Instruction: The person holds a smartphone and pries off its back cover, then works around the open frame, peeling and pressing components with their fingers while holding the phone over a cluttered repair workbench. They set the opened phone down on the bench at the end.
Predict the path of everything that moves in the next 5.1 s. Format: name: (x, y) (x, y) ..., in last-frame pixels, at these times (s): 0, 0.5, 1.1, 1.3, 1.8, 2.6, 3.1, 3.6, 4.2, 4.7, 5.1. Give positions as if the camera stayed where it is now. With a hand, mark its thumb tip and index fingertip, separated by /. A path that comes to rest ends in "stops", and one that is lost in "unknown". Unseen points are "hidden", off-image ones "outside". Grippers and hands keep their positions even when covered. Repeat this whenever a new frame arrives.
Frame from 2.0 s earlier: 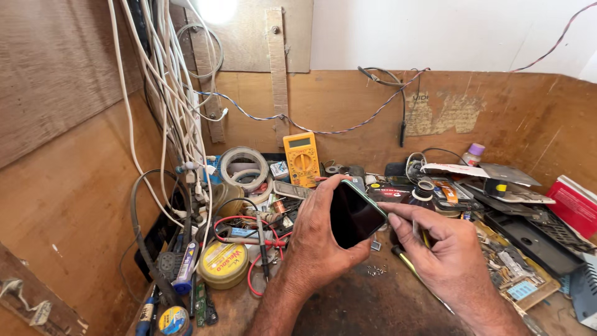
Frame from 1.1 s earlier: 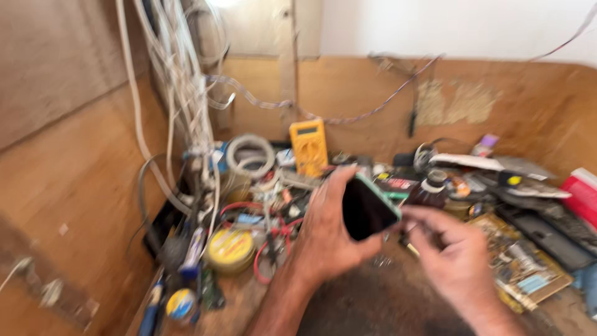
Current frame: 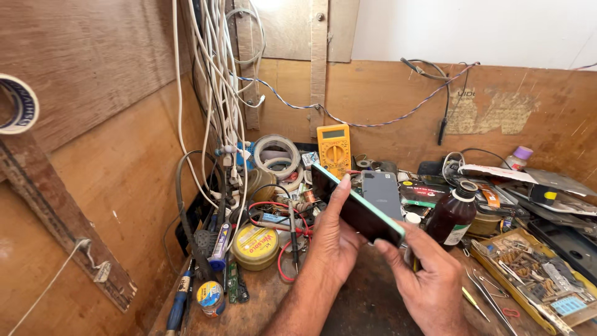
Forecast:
mint-green smartphone: (359, 206) (342, 216) (341, 216) (341, 215) (342, 215) (367, 213) (385, 215) (368, 241) (356, 237) stops
small white cotton wad: hidden (393, 235) hidden hidden hidden hidden hidden hidden (371, 214) (349, 196) (349, 199)
thin metal hand tool: hidden hidden hidden hidden hidden (428, 260) (454, 233) hidden hidden hidden hidden
left hand: (343, 185)/(356, 181) (356, 194)/(341, 185) (363, 197)/(327, 193) (364, 197)/(328, 192) (365, 197)/(330, 196) (340, 191)/(358, 184) (323, 178)/(376, 190) (375, 201)/(389, 208) (328, 177)/(341, 180) (327, 180)/(338, 185) (324, 179)/(338, 184)
right hand: (383, 245)/(398, 225) (400, 239)/(394, 228) (390, 248)/(391, 234) (389, 248)/(390, 234) (389, 249)/(389, 234) (389, 249)/(397, 245) (425, 226)/(428, 211) (414, 229)/(407, 200) (372, 211)/(367, 219) (353, 196)/(351, 194) (351, 198)/(349, 194)

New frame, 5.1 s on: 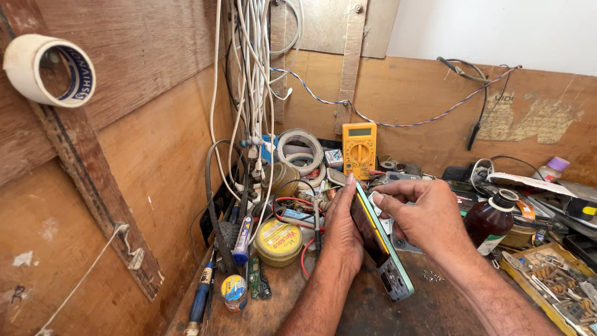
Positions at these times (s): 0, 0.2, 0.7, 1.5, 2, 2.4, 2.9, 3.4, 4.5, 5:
mint-green smartphone: (380, 240) (379, 241) (392, 246) (390, 248) (390, 250) (389, 250) (393, 251) (392, 250) (407, 257) (413, 261)
small white cotton wad: (373, 199) (371, 198) (379, 184) (378, 192) (377, 193) (382, 201) (387, 211) (393, 222) (406, 202) (404, 194)
left hand: (348, 178)/(360, 184) (347, 178)/(359, 183) (362, 186)/(372, 190) (360, 184)/(377, 185) (361, 184)/(377, 185) (359, 187)/(373, 194) (365, 185)/(376, 192) (363, 185)/(375, 192) (386, 194)/(397, 198) (389, 198)/(402, 199)
right hand: (376, 199)/(373, 194) (378, 199)/(377, 193) (383, 185)/(381, 183) (382, 193)/(382, 187) (381, 195)/(382, 186) (379, 206)/(380, 207) (389, 205)/(390, 195) (396, 222)/(392, 223) (410, 204)/(410, 207) (408, 196)/(407, 198)

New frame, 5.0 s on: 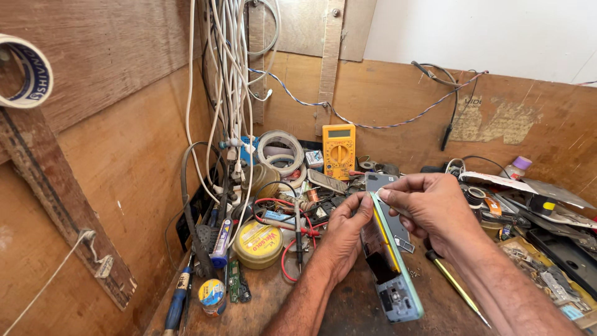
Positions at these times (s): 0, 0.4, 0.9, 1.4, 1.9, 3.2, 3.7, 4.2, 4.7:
mint-green smartphone: (389, 258) (392, 256) (395, 256) (394, 255) (394, 254) (396, 213) (378, 200) (354, 199) (350, 208)
small white cotton wad: (380, 192) (385, 190) (391, 188) (383, 187) (382, 187) hidden hidden hidden hidden
thin metal hand tool: (417, 219) (420, 212) (424, 205) hidden hidden hidden hidden hidden hidden
left hand: (366, 197)/(378, 197) (368, 195)/(380, 195) (398, 222)/(391, 189) (391, 219)/(387, 194) (390, 219)/(386, 193) (394, 196)/(356, 160) (343, 173)/(385, 185) (336, 175)/(354, 184) (333, 181)/(354, 180)
right hand: (383, 194)/(383, 197) (383, 193)/(383, 189) (398, 188)/(399, 192) (387, 188)/(390, 192) (386, 187)/(386, 190) (405, 165)/(419, 171) (396, 219)/(404, 202) (435, 211)/(396, 213) (390, 239)/(386, 228)

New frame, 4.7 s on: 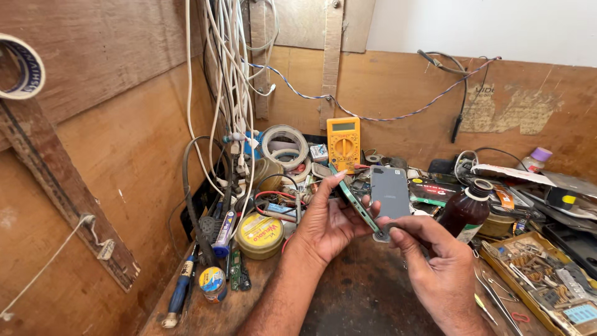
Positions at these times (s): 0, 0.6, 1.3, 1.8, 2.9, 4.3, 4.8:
left hand: (338, 174)/(360, 173) (340, 175)/(360, 186) (335, 168)/(360, 174) (339, 170)/(361, 185) (346, 178)/(360, 197) (353, 181)/(358, 208) (352, 182)/(360, 202)
right hand: (395, 233)/(391, 222) (393, 238)/(387, 223) (379, 242)/(378, 228) (377, 242)/(376, 229) (368, 244)/(366, 234) (373, 252)/(375, 246) (376, 244)/(380, 243)

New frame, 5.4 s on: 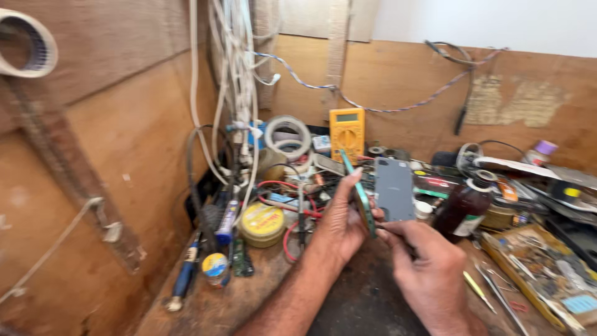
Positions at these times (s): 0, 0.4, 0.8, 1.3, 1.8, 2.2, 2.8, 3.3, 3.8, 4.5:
mint-green smartphone: (359, 194) (360, 195) (363, 197) (364, 197) (371, 201) (366, 198) stops
left hand: (356, 172)/(364, 185) (356, 171)/(363, 187) (358, 172)/(366, 190) (360, 173)/(366, 188) (366, 175)/(380, 185) (359, 173)/(368, 187) stops
right hand: (386, 232)/(390, 225) (402, 222)/(400, 215) (390, 228)/(388, 220) (389, 226)/(390, 216) (396, 221)/(397, 212) (392, 228)/(396, 218) (391, 229)/(396, 220) (389, 231)/(392, 221) (389, 225)/(393, 216) (390, 237)/(392, 228)

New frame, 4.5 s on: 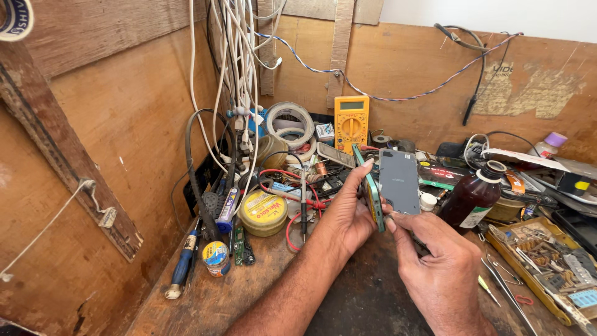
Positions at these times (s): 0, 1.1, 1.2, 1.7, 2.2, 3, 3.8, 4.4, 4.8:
small white cotton wad: hidden hidden (390, 220) (396, 212) (392, 211) (396, 213) stops
left hand: (366, 162)/(373, 177) (368, 166)/(373, 184) (366, 164)/(372, 179) (371, 166)/(381, 171) (375, 170)/(387, 171) (378, 174)/(387, 174) (380, 175)/(389, 176) (392, 191)/(395, 178) (377, 174)/(385, 172)
right hand: (393, 227)/(396, 218) (391, 229)/(394, 222) (401, 224)/(403, 215) (402, 219)/(402, 208) (400, 217)/(404, 204) (402, 220)/(406, 208) (401, 217)/(406, 207) (412, 217)/(407, 214) (406, 216)/(402, 212)

